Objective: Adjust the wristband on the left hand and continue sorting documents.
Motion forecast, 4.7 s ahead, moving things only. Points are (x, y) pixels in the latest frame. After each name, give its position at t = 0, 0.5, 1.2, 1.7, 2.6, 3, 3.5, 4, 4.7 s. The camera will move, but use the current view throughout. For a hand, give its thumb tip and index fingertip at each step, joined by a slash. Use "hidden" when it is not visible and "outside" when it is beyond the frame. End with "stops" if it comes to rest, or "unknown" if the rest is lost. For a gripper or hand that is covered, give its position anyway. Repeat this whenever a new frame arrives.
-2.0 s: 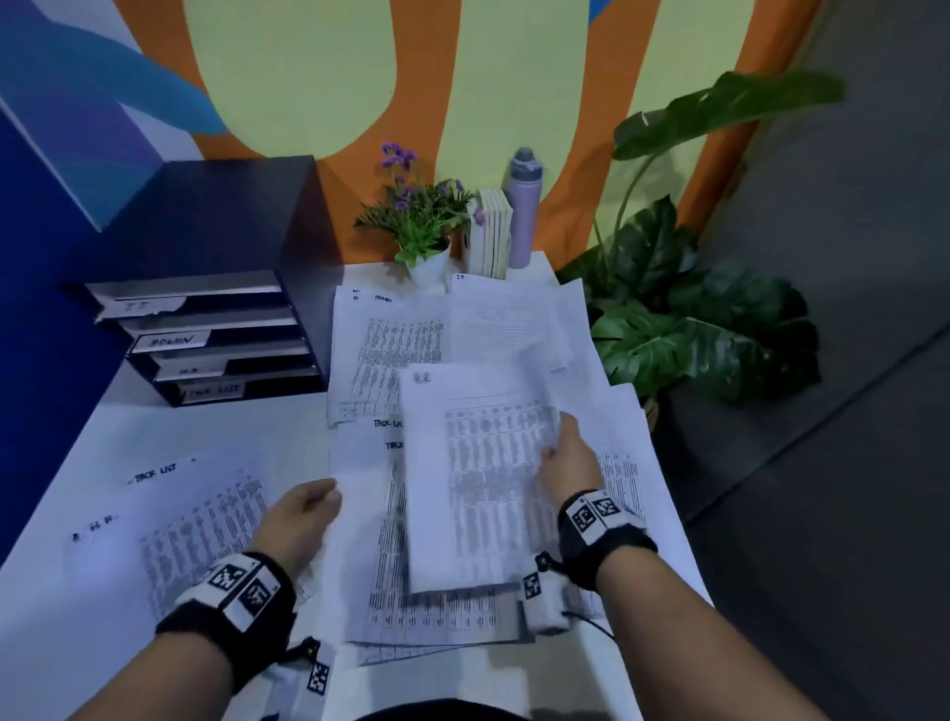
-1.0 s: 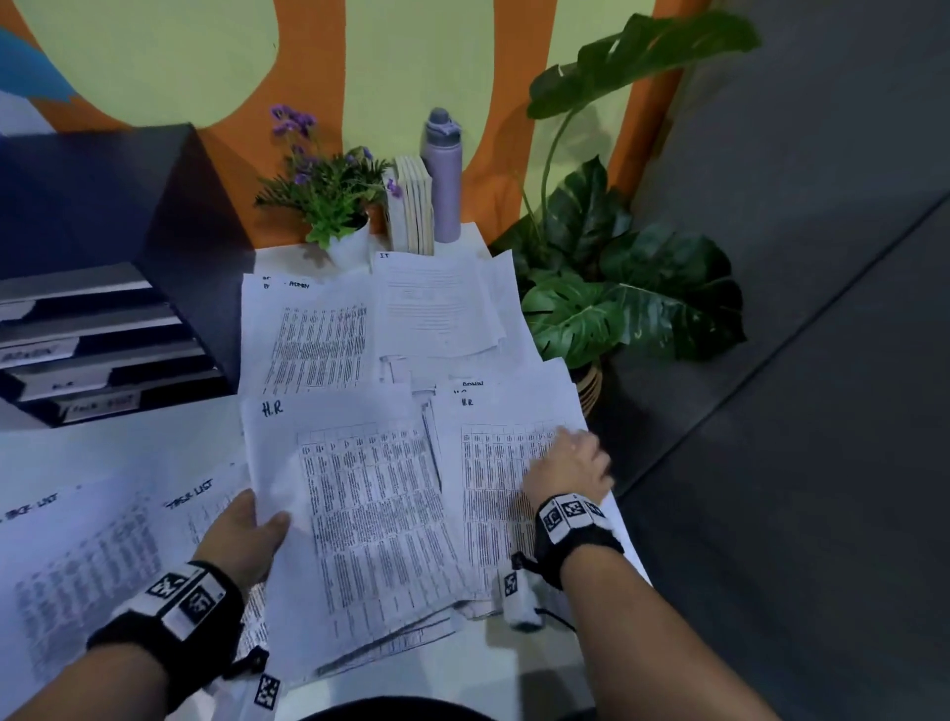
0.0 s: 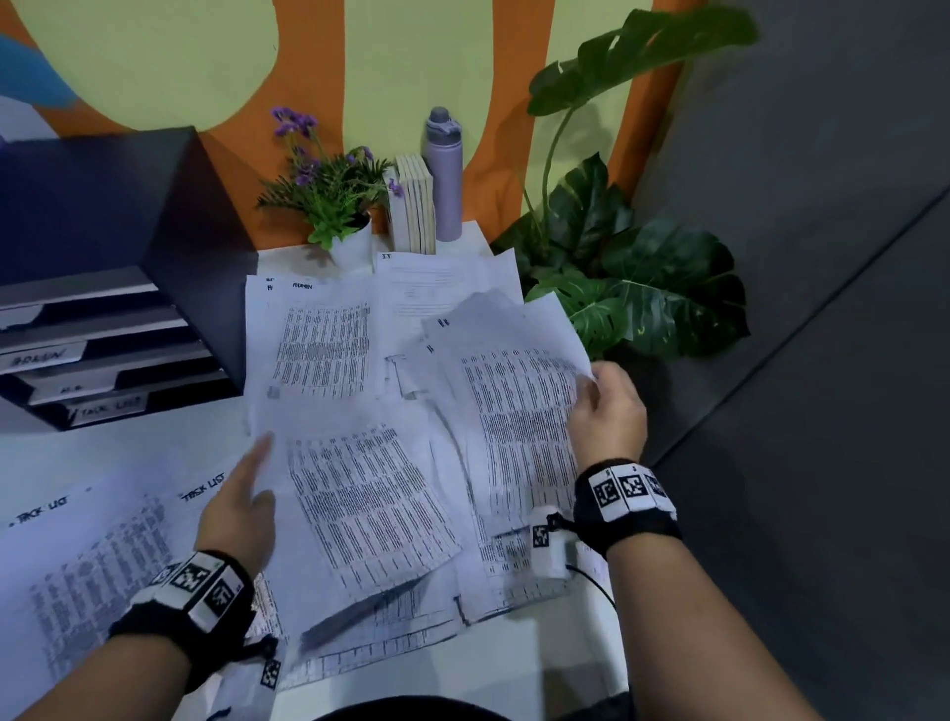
stack of H.R. papers: (512, 416) (540, 423) (540, 423) (540, 423) (540, 423) (540, 423) (494, 480) (493, 484) (533, 471)
printed sheet marked ADMIN: hidden hidden (210, 402) (172, 405) (178, 409) (211, 421) (215, 427) (252, 424) (256, 424)
printed sheet marked H.R.: (356, 505) (271, 417) (357, 332) (306, 453) (368, 449) (388, 457) (500, 479) hidden hidden
printed sheet marked H.R.: (520, 416) (398, 443) (381, 483) (465, 453) hidden hidden hidden hidden hidden
left hand: (265, 490)/(280, 434) (289, 448)/(302, 456) (269, 449)/(262, 449) (217, 444)/(193, 458) (235, 455)/(232, 462) (257, 460)/(247, 469) (137, 421)/(134, 433) (183, 427)/(187, 432) (187, 428)/(196, 443)
right hand: (588, 379)/(584, 380) (473, 404)/(463, 393) (447, 429)/(440, 401) (530, 426)/(520, 403) (459, 410)/(446, 409) (455, 421)/(449, 410) (571, 430)/(566, 427) (525, 481)/(515, 462) (467, 480)/(469, 493)

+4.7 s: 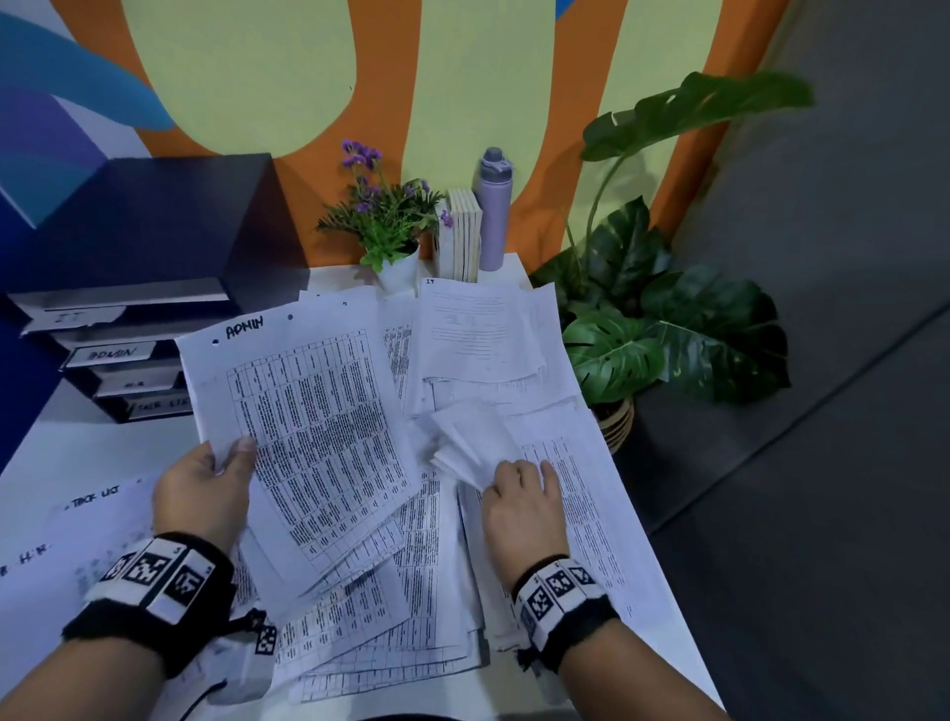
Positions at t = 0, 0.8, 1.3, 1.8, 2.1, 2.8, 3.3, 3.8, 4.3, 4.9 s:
stack of H.R. papers: (572, 505) (580, 484) stops
printed sheet marked ADMIN: (309, 434) (322, 426) (217, 460) (99, 499) (174, 489) (371, 484) (406, 420) (385, 355) (331, 346) (331, 346)
printed sheet marked H.R.: hidden hidden (261, 471) (399, 417) (515, 432) (560, 493) hidden hidden hidden hidden
bunch of printed sheets marked H.R.: (67, 565) (67, 565) (67, 565) (67, 565) (67, 565) (67, 565) (67, 565) (67, 565) (67, 565) (54, 601)
left hand: (250, 432)/(253, 447) (236, 433)/(244, 428) unknown
right hand: (503, 508)/(503, 521) (454, 447)/(454, 434) (370, 476)/(363, 462) (470, 456)/(464, 455) (584, 469)/(584, 470) (604, 509)/(628, 475) (493, 470)/(505, 436) (448, 405)/(446, 374) (405, 448)/(393, 442) (279, 550)/(269, 556)

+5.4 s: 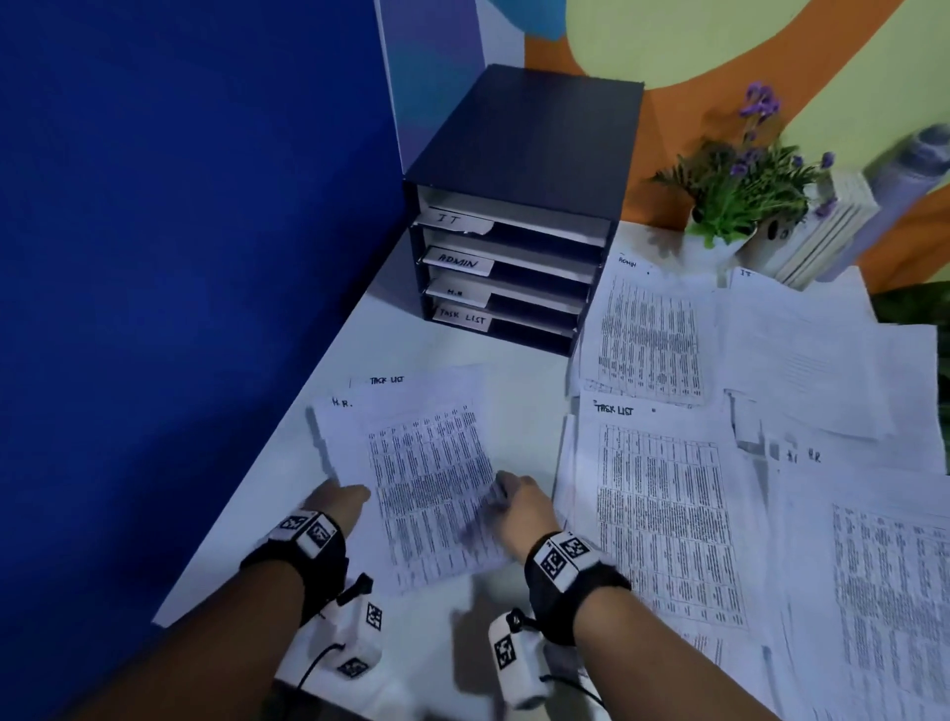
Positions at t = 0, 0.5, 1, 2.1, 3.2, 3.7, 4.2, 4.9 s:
bunch of printed sheets marked H.R.: (419, 483) (540, 450) (644, 457) (743, 498) (694, 470) (672, 393) (753, 325) (773, 526)
printed sheet marked TASK LIST: hidden (529, 313) (648, 302) (730, 325) (735, 472) (715, 482) (657, 457) hidden
left hand: (361, 494)/(341, 485) (454, 429)/(445, 415) (563, 455)/(560, 434) (660, 495)/(681, 417) (637, 444)/(641, 454) (629, 427)/(625, 423) (639, 400)/(697, 390) (659, 452)/(644, 406)
right hand: (491, 502)/(492, 497) (619, 457)/(643, 427) (871, 570)/(860, 567) (892, 531)/(896, 497) (862, 523)/(867, 504) (850, 527)/(840, 513) (754, 507)/(766, 467) (813, 518)/(823, 518)

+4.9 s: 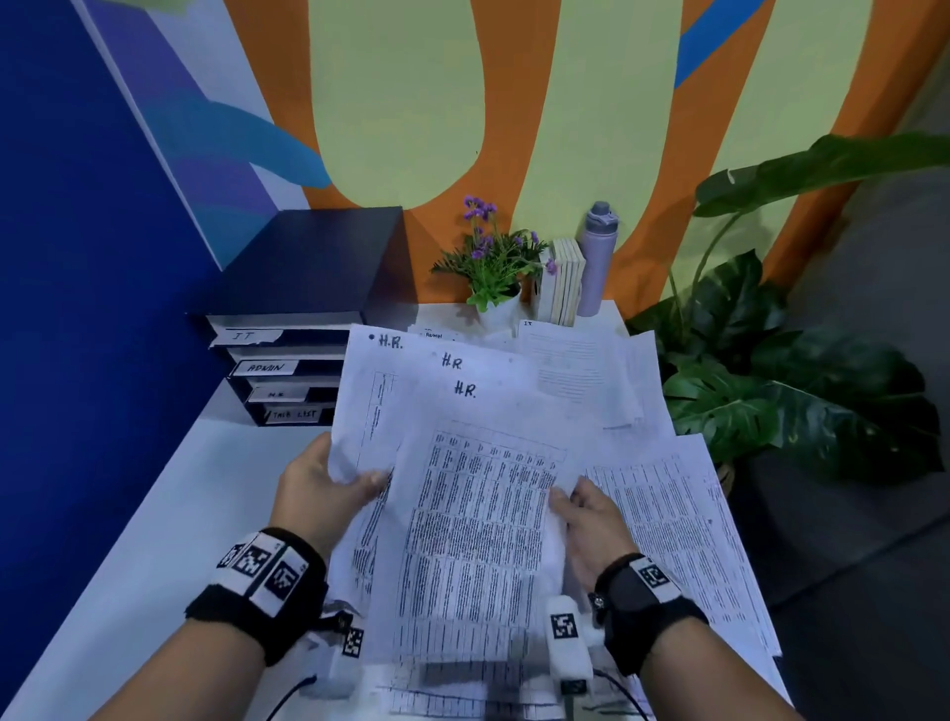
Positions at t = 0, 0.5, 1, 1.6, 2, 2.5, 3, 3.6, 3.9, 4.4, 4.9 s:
stack of Task List papers: (468, 691) (468, 691) (468, 691) (470, 558) (369, 493) (179, 488) (134, 489) (225, 467) (235, 463) (243, 475) (262, 505)
stack of H.R. papers: (675, 535) (675, 535) (629, 560) (667, 544) stops
bunch of printed sheets marked H.R.: (460, 505) (482, 526) (630, 552) hidden hidden hidden hidden hidden hidden hidden hidden
left hand: (387, 476)/(371, 444) (383, 467)/(418, 488) (419, 568)/(379, 559) (416, 581)/(393, 562) (327, 549)/(326, 512) (231, 496)/(197, 442) (184, 438)/(187, 427) (254, 472)/(218, 431) (253, 471)/(233, 442) (253, 480)/(240, 459) (255, 509)/(249, 499)
right hand: (550, 496)/(549, 494) (551, 486)/(563, 451) (653, 503)/(656, 444) (527, 591)/(519, 551) (441, 504)/(448, 483) (355, 473)/(361, 418) (359, 465)/(336, 410) (362, 461)/(374, 419) (366, 484)/(372, 437) (371, 500)/(374, 448) (364, 485)/(370, 466)

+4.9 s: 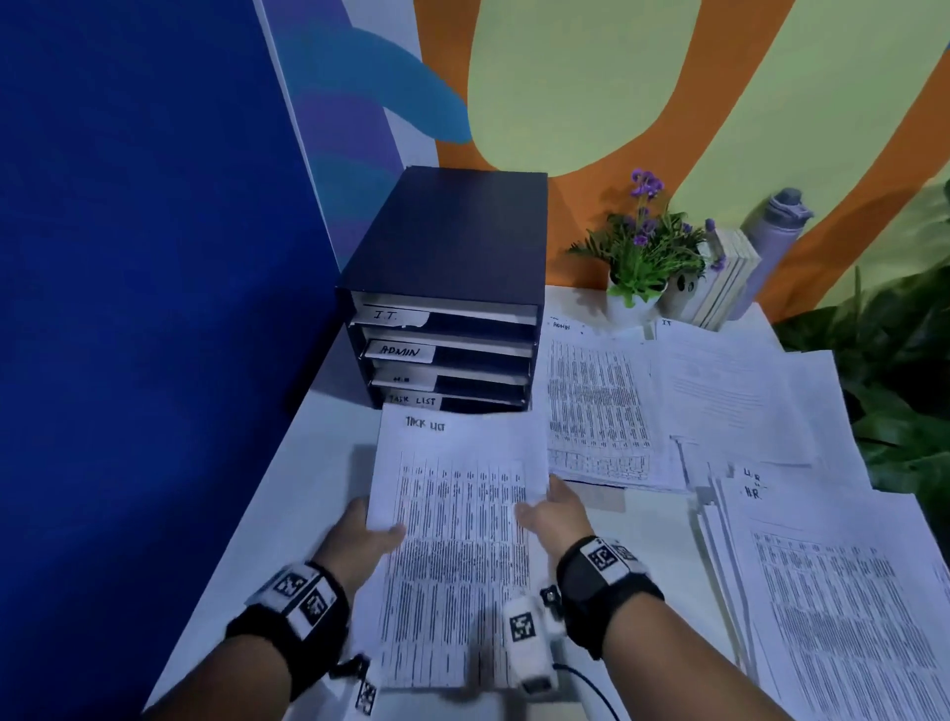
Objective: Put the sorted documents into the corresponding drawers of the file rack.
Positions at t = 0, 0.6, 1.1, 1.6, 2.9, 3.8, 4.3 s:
stack of Task List papers: (457, 543) (435, 472) (450, 417) hidden hidden hidden hidden
stack of H.R. papers: (839, 610) (839, 610) (839, 610) (839, 610) (723, 624) (508, 449) (494, 521)
left hand: (409, 522)/(395, 506) (379, 512)/(384, 481) (400, 408)/(392, 402) (399, 408)/(400, 408) (700, 614)/(665, 586) (483, 513)/(448, 463) (405, 466)/(411, 483)
right hand: (521, 506)/(522, 481) (490, 439)/(497, 430) (505, 436)/(491, 424) (486, 428)/(489, 418) (867, 670)/(912, 610) (642, 509)/(652, 463) (611, 535)/(599, 466)

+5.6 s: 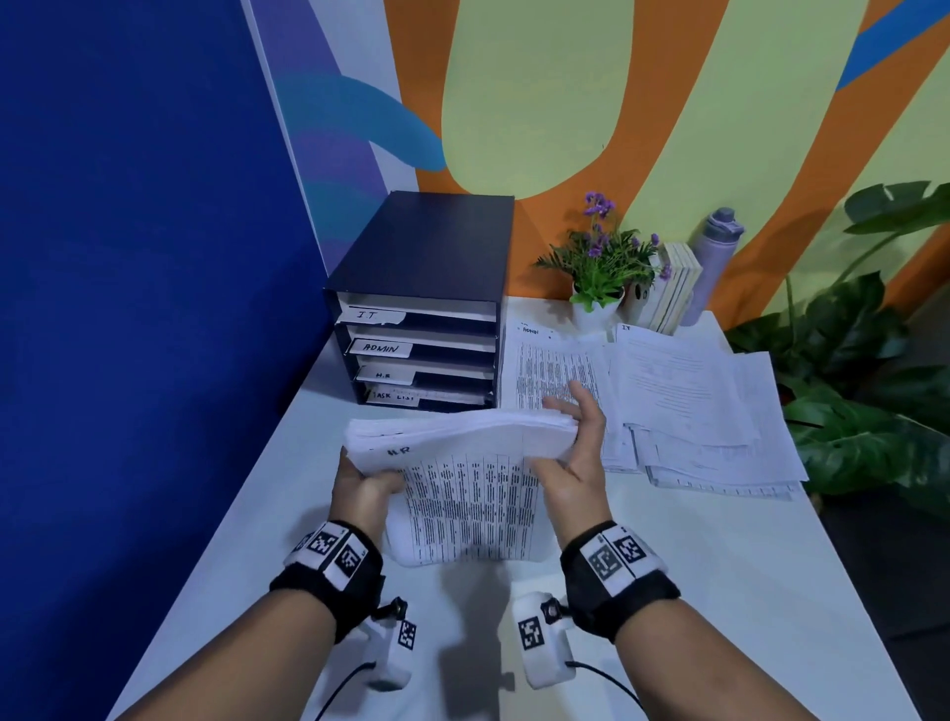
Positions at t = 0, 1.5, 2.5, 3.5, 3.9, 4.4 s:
stack of H.R. papers: (463, 488) (465, 499) (407, 421) hidden hidden hidden
left hand: (398, 485)/(393, 439) (405, 492)/(395, 462) (343, 454)/(350, 435) (388, 397)/(390, 381) (484, 420)/(482, 423) (539, 422)/(503, 438)
right hand: (537, 460)/(565, 387) (534, 429)/(550, 389) (469, 390)/(470, 393) (476, 407)/(477, 399) (617, 424)/(610, 413) (740, 443)/(797, 441)

